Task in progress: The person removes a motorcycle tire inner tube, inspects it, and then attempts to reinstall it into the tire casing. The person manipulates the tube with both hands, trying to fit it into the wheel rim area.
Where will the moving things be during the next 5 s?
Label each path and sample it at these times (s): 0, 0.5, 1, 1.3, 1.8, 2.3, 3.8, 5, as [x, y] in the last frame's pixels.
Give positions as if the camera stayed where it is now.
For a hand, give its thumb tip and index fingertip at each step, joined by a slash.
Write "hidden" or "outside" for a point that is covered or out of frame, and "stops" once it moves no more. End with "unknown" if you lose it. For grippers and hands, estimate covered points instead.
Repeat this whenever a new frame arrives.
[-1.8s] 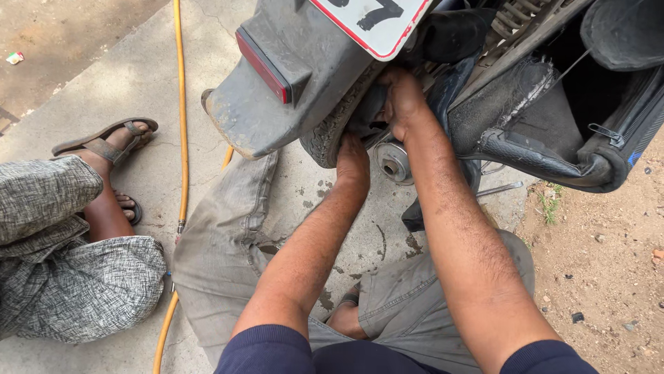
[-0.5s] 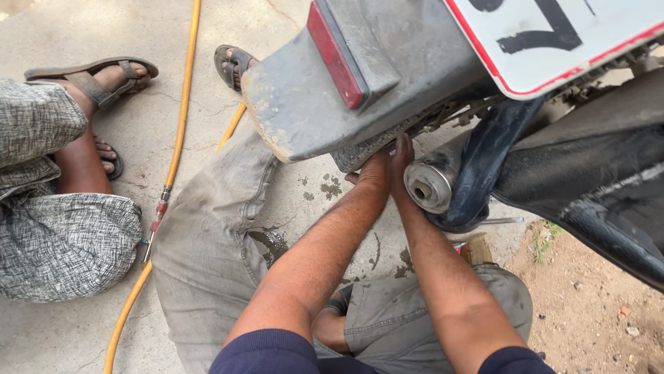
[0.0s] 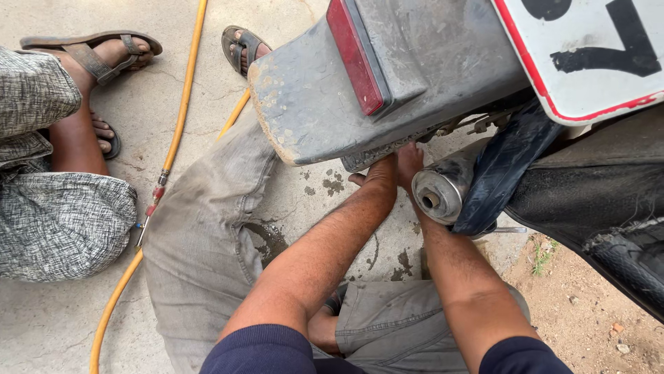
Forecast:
black rubber inner tube: [503, 166] [503, 166] [514, 175] [513, 174] [509, 167] stops
motorcycle wheel with black tire: [376, 154] [374, 151] [391, 148] [384, 148] [376, 140] [382, 144] [377, 165] [385, 153]
left hand: [363, 183]/[366, 170] [379, 170]/[380, 153] [374, 220]/[382, 193] [383, 211]/[392, 190] [375, 159]/[393, 134] [394, 208]/[405, 184] [381, 178]/[387, 165] [370, 205]/[387, 182]
right hand: [385, 158]/[390, 151] [394, 158]/[399, 146] [421, 163]/[429, 147] [499, 139]/[480, 107] [443, 113]/[429, 96] [431, 113]/[414, 101] [388, 158]/[396, 142] [413, 172]/[405, 152]

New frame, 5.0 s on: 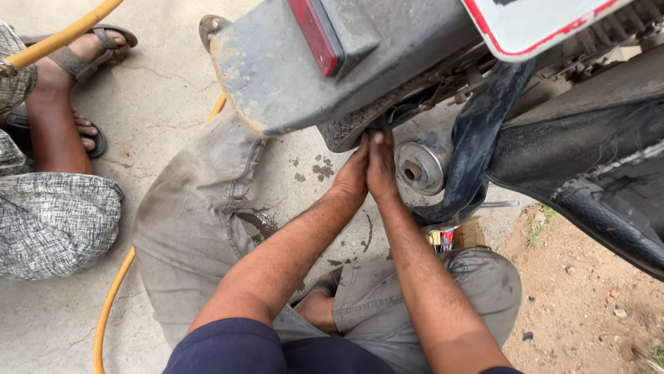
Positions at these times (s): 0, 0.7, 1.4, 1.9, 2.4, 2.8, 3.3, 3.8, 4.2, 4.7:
left hand: [349, 179]/[364, 155] [363, 173]/[369, 147] [370, 125]/[330, 141] [367, 139]/[331, 137] [366, 141]/[331, 138] [362, 130]/[334, 129] [360, 125]/[338, 136] [359, 126]/[331, 125] [363, 132]/[317, 138] [357, 131]/[314, 131]
right hand: [383, 137]/[377, 122] [377, 134]/[386, 120] [365, 146]/[365, 133] [362, 145]/[355, 123] [358, 150]/[358, 129] [359, 141]/[358, 126] [369, 141]/[364, 122] [359, 135]/[357, 121] [360, 134]/[361, 133] [357, 139]/[352, 130]

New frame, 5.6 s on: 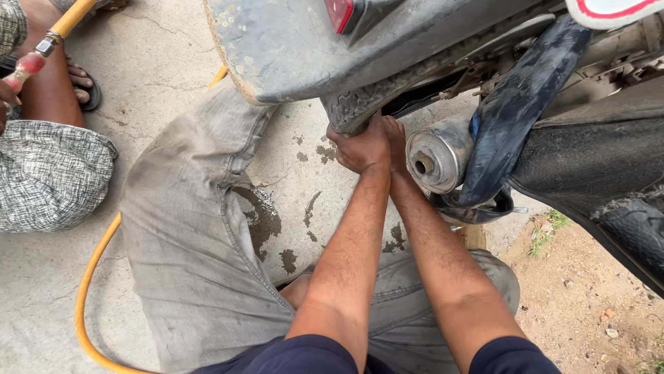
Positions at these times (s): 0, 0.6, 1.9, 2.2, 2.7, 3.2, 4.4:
motorcycle wheel with black tire: [371, 102] [374, 114] [373, 111] [363, 102] [371, 120] [379, 111] [378, 99]
left hand: [381, 114]/[333, 126] [386, 124]/[330, 112] [382, 125]/[328, 123] [377, 111]/[329, 126] [380, 119]/[340, 113] [393, 119]/[335, 123] [387, 115]/[329, 113]
right hand: [365, 135]/[371, 122] [394, 129]/[397, 110] [382, 125]/[395, 112] [357, 127]/[360, 119] [381, 120]/[377, 111] [386, 126]/[392, 116] [378, 119]/[384, 111]

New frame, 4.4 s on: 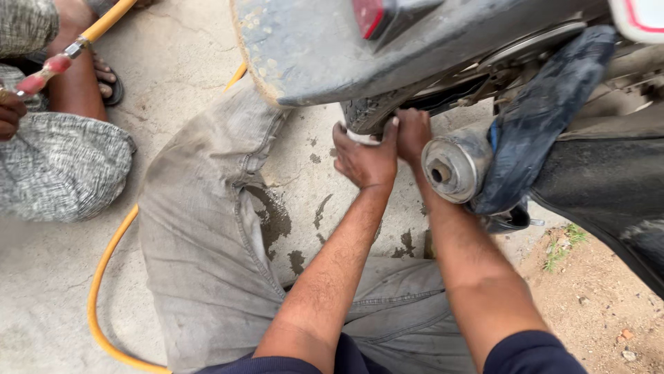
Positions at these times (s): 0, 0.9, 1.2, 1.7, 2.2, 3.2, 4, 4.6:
motorcycle wheel with black tire: [386, 104] [382, 108] [388, 100] [382, 105] [385, 112] [376, 135] [389, 106] [378, 130]
left hand: [395, 120]/[336, 118] [391, 120]/[344, 111] [402, 119]/[331, 106] [391, 124]/[336, 99] [394, 123]/[343, 99] [390, 123]/[363, 113] [377, 127]/[342, 97] [380, 129]/[370, 108]
right hand: [386, 123]/[391, 115] [391, 127]/[394, 113] [379, 129]/[387, 116] [377, 135]/[376, 120] [392, 132]/[397, 114] [370, 127]/[371, 108] [408, 119]/[411, 108] [402, 93]/[397, 94]

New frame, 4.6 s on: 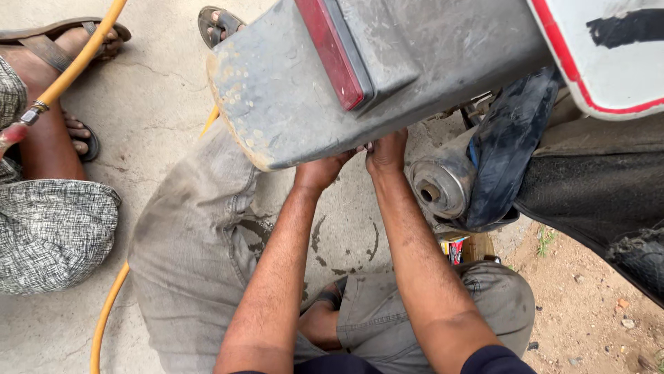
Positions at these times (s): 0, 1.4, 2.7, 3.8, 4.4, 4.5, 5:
black rubber inner tube: [508, 151] [466, 142] outside outside hidden outside hidden
motorcycle wheel with black tire: [363, 148] [393, 55] stops
left hand: [363, 152]/[351, 132] [407, 252]/[387, 231] outside outside outside outside outside
right hand: [379, 114]/[375, 116] [476, 219]/[482, 206] outside [364, 367]/[355, 349] [498, 323]/[414, 292] [556, 317]/[455, 279] outside

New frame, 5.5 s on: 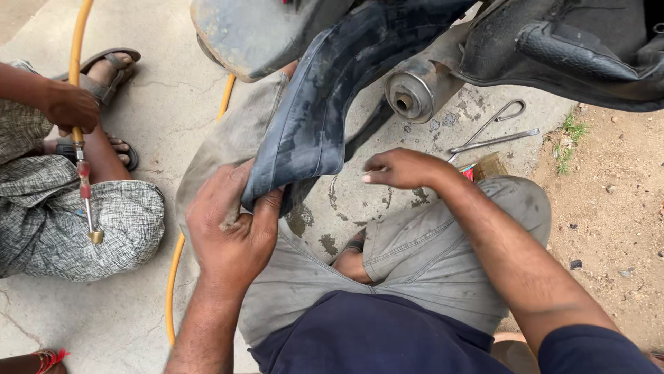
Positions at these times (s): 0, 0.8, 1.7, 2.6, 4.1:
black rubber inner tube: [311, 114] [318, 109] [401, 54] [383, 97] [383, 99]
left hand: [274, 182]/[267, 157] [262, 152]/[246, 124] [387, 48]/[383, 33] [347, 98]/[319, 70] [342, 132]/[340, 121]
right hand: [363, 181]/[365, 169] [375, 90]/[379, 87] [376, 81]/[375, 79] [351, 107]/[347, 102] [377, 86]/[377, 74]

